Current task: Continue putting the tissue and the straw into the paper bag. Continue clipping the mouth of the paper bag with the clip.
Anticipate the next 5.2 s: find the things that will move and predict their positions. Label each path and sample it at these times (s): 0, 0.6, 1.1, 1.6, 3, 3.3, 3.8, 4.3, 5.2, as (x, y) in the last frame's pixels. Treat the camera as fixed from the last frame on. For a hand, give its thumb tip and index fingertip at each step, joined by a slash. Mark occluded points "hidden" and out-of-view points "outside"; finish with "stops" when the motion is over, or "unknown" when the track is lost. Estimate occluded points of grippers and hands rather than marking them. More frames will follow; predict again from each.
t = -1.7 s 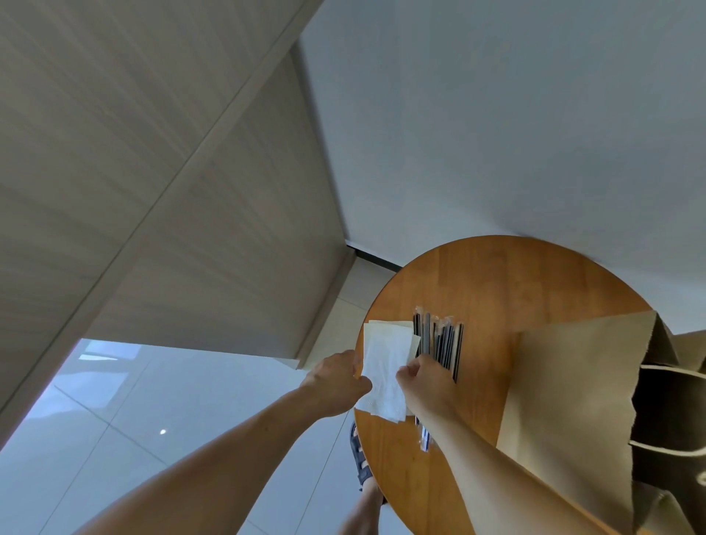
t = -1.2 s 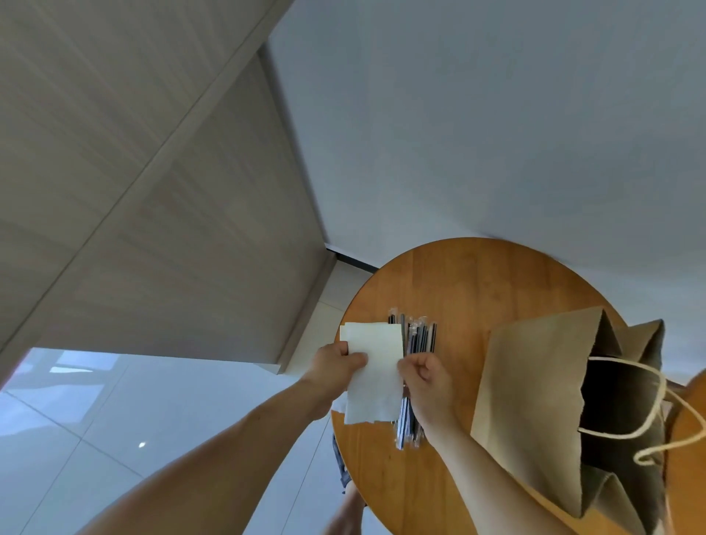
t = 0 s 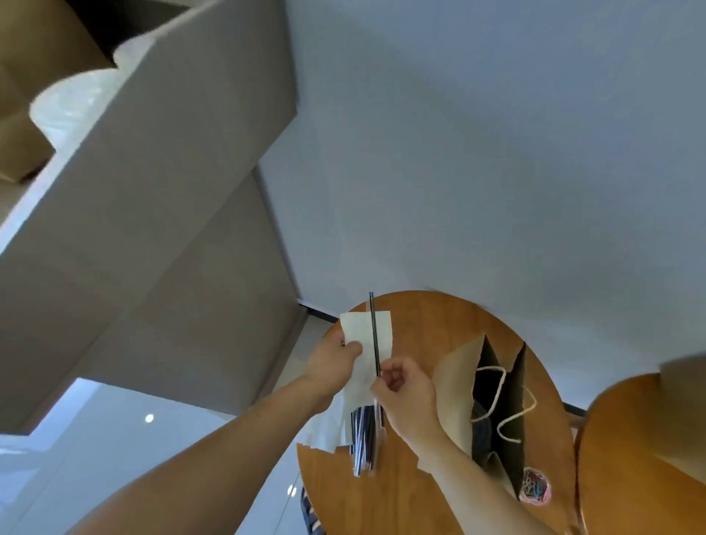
white tissue: (365, 355) (448, 320) (537, 319) (499, 325) (475, 443) (483, 433) (483, 433) (483, 433) hidden
wrapped black straw: (376, 353) (441, 322) (522, 317) (500, 328) (481, 443) (481, 432) (481, 432) (481, 432) hidden
brown paper bag: (483, 414) (483, 414) (483, 414) (472, 443) (478, 439) (478, 432) (480, 428) (483, 429) (474, 409)
left hand: (356, 343)/(366, 336) (455, 312)/(456, 309) (537, 304)/(538, 285) (485, 428)/(464, 434) (459, 417)/(447, 429) (464, 427)/(453, 412) (460, 430)/(453, 427) (495, 522)/(461, 420) (481, 426)/(478, 450)
right hand: (371, 383)/(376, 371) (444, 340)/(455, 312) (521, 327)/(530, 316) (509, 332)/(506, 322) (477, 393)/(478, 393) (530, 375)/(552, 356) (537, 392)/(517, 398) (492, 525)/(517, 467) (488, 481)/(487, 436)

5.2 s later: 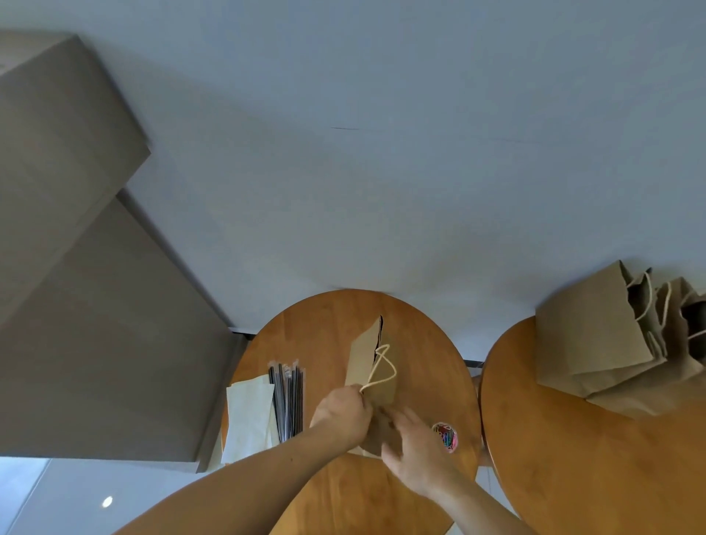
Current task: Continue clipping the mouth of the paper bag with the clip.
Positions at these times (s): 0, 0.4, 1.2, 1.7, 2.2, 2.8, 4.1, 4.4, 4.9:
brown paper bag: (373, 381) (373, 407) (386, 393) (391, 391) (392, 391) (374, 403) stops
yellow paper clip: hidden hidden hidden hidden (445, 409) (388, 390) (367, 365) (367, 366) (368, 371)
left hand: (365, 393)/(362, 413) (355, 384)/(344, 404) (358, 372)/(353, 389) (359, 377)/(362, 381) (361, 377)/(360, 387) (361, 370)/(365, 371) stops
right hand: (378, 439)/(377, 400) (396, 373)/(390, 361) (442, 430)/(437, 433) (429, 429)/(438, 448) (441, 416)/(440, 417) (384, 399)/(390, 394) (371, 365)/(366, 362) (368, 365)/(365, 360) (369, 370)/(371, 365)

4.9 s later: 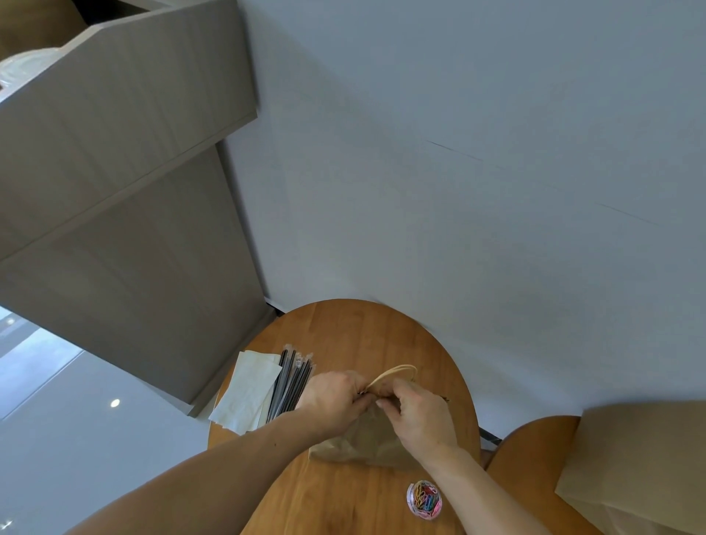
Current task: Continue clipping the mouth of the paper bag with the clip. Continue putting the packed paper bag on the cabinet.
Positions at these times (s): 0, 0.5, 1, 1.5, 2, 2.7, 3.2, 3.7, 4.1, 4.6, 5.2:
brown paper bag: (370, 435) (367, 436) (372, 432) (348, 417) outside hidden outside outside outside outside hidden
yellow paper clip: (375, 398) (376, 402) outside outside outside outside outside outside outside outside hidden
left hand: (373, 389)/(370, 393) (370, 392)/(367, 398) (315, 415)/(327, 401) (286, 379)/(286, 395) outside unknown
right hand: (377, 396)/(381, 391) (375, 407)/(377, 392) (416, 422)/(423, 403) (411, 384)/(410, 386) (250, 215)/(247, 215) unknown

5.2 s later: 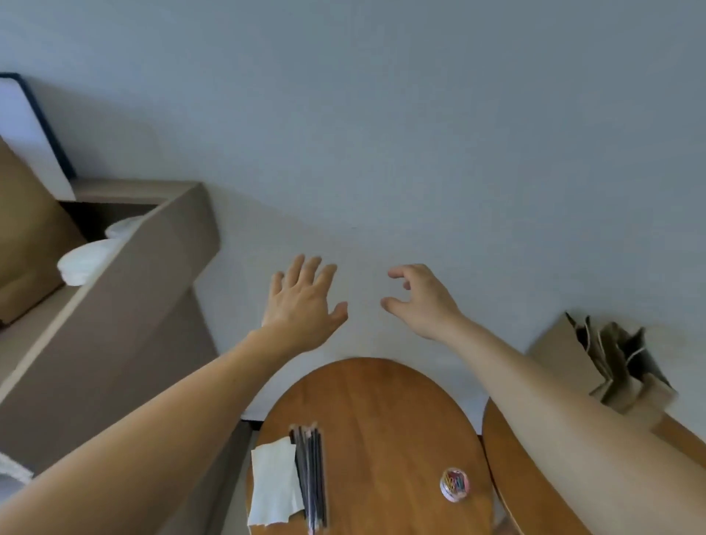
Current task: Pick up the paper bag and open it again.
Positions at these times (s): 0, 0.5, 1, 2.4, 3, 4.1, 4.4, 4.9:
brown paper bag: (570, 359) (570, 359) (568, 357) (364, 419) (373, 416) (382, 429) (381, 428) (372, 423)
left hand: (347, 296)/(331, 257) (484, 337)/(474, 307) (508, 362)/(492, 339) (367, 417)/(351, 405) (388, 410)/(357, 397) (358, 425)/(350, 439) (372, 435)/(347, 407) (320, 393)/(314, 374)
right hand: (381, 298)/(389, 272) (551, 360)/(563, 348) (592, 365)/(605, 377) (382, 438)/(390, 449) (379, 417)/(379, 413) (406, 425)/(410, 424) (395, 435)/(408, 410) (378, 359)/(375, 337)

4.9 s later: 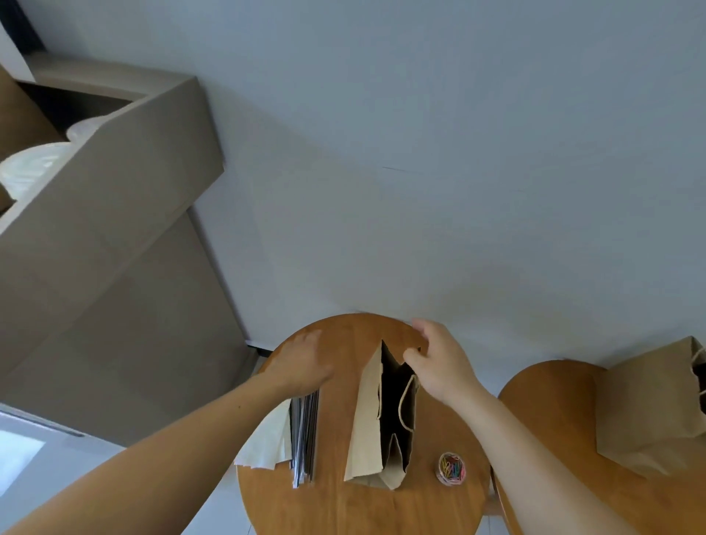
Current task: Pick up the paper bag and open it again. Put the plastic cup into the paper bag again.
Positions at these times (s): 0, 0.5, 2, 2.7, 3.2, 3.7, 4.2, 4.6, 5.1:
clear lidded plastic cup: (30, 169) (30, 169) (30, 169) (30, 169) (25, 174) outside (260, 76) (408, 290) (409, 356)
left hand: (330, 367)/(328, 341) (251, 382)/(251, 369) (221, 397)/(218, 377) (15, 69)/(14, 29) outside outside (225, 147)/(225, 116) (371, 389)/(365, 359) (378, 410)/(371, 422)
right hand: (406, 347)/(407, 318) (293, 394)/(294, 401) (279, 394)/(285, 405) (80, 48)/(99, 52) (21, 218)/(26, 155) outside (247, 86)/outside (395, 297)/(427, 239) (403, 366)/(421, 312)

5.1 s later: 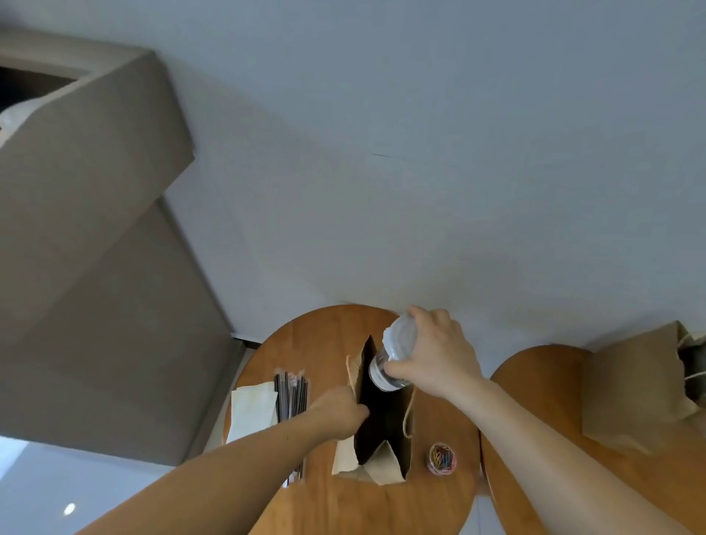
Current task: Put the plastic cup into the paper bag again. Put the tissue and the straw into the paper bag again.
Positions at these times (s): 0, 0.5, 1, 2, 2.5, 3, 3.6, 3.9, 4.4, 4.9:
brown paper bag: (377, 419) (386, 407) (384, 404) (367, 410) stops
clear lidded plastic cup: (395, 355) (369, 409) (358, 416) (363, 417) hidden hidden hidden hidden hidden hidden
white tissue: (253, 410) (253, 410) (253, 410) (253, 410) (253, 410) (252, 426) (246, 419) (242, 423) (241, 436) (249, 422)
wrapped black straw: hidden hidden hidden hidden hidden hidden hidden hidden (303, 422) (301, 407)
left hand: (364, 410)/(357, 422) (351, 407)/(352, 421) (342, 409)/(343, 427) (307, 410)/(310, 385) (217, 404)/(217, 398) (209, 428)/(211, 419) (227, 416)/(225, 415) (234, 414)/(235, 416) (233, 423)/(232, 423) (244, 408)/(241, 403)
right hand: (389, 367)/(406, 308) (373, 432)/(364, 380) (356, 428)/(360, 391) (324, 311)/(319, 301) (254, 418)/(264, 420) (253, 435)/(277, 426) (250, 422)/(257, 416) (272, 415)/(275, 417) (298, 426)/(303, 427) (298, 414)/(300, 412)

